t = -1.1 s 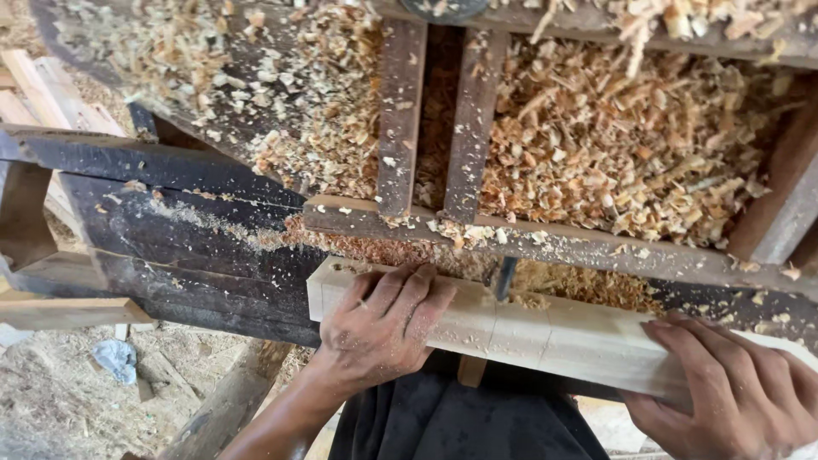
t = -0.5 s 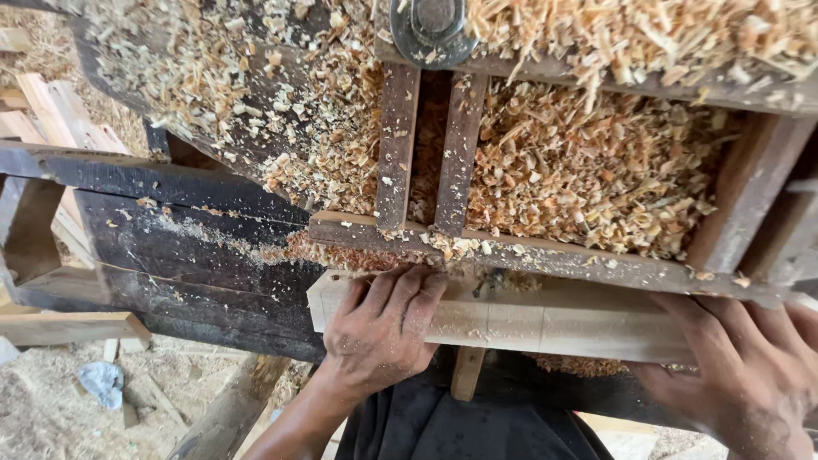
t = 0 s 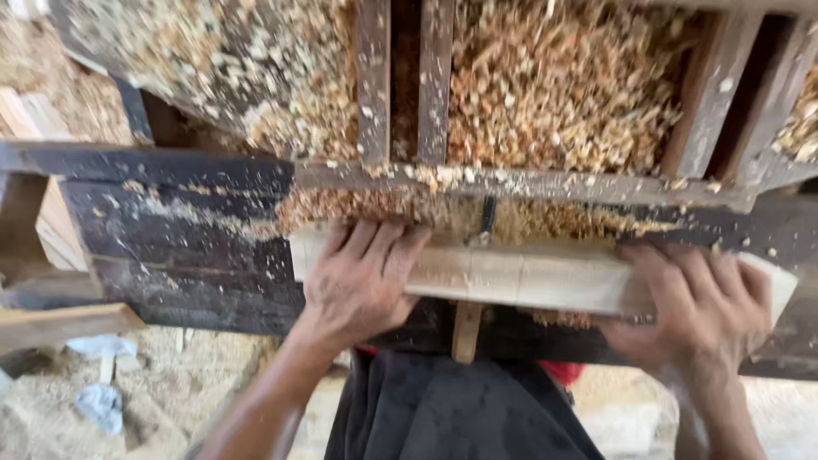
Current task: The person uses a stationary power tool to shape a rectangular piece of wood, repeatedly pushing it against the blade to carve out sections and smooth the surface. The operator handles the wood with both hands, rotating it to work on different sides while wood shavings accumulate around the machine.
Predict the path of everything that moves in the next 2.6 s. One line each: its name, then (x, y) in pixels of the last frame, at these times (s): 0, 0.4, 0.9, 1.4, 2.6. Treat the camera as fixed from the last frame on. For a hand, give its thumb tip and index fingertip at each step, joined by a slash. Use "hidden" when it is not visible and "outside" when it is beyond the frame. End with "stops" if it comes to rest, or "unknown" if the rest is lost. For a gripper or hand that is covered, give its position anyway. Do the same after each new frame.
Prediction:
long pale wooden beam: (537, 277) (515, 296) (506, 272) (494, 270) (536, 267)
left hand: (397, 271)/(417, 235) (391, 278)/(403, 238) (381, 273)/(391, 227) (397, 261)/(389, 208) (429, 273)/(430, 222)
right hand: (606, 294)/(627, 262) (580, 289)/(611, 259) (577, 286)/(599, 251) (555, 291)/(600, 258) (597, 303)/(632, 246)

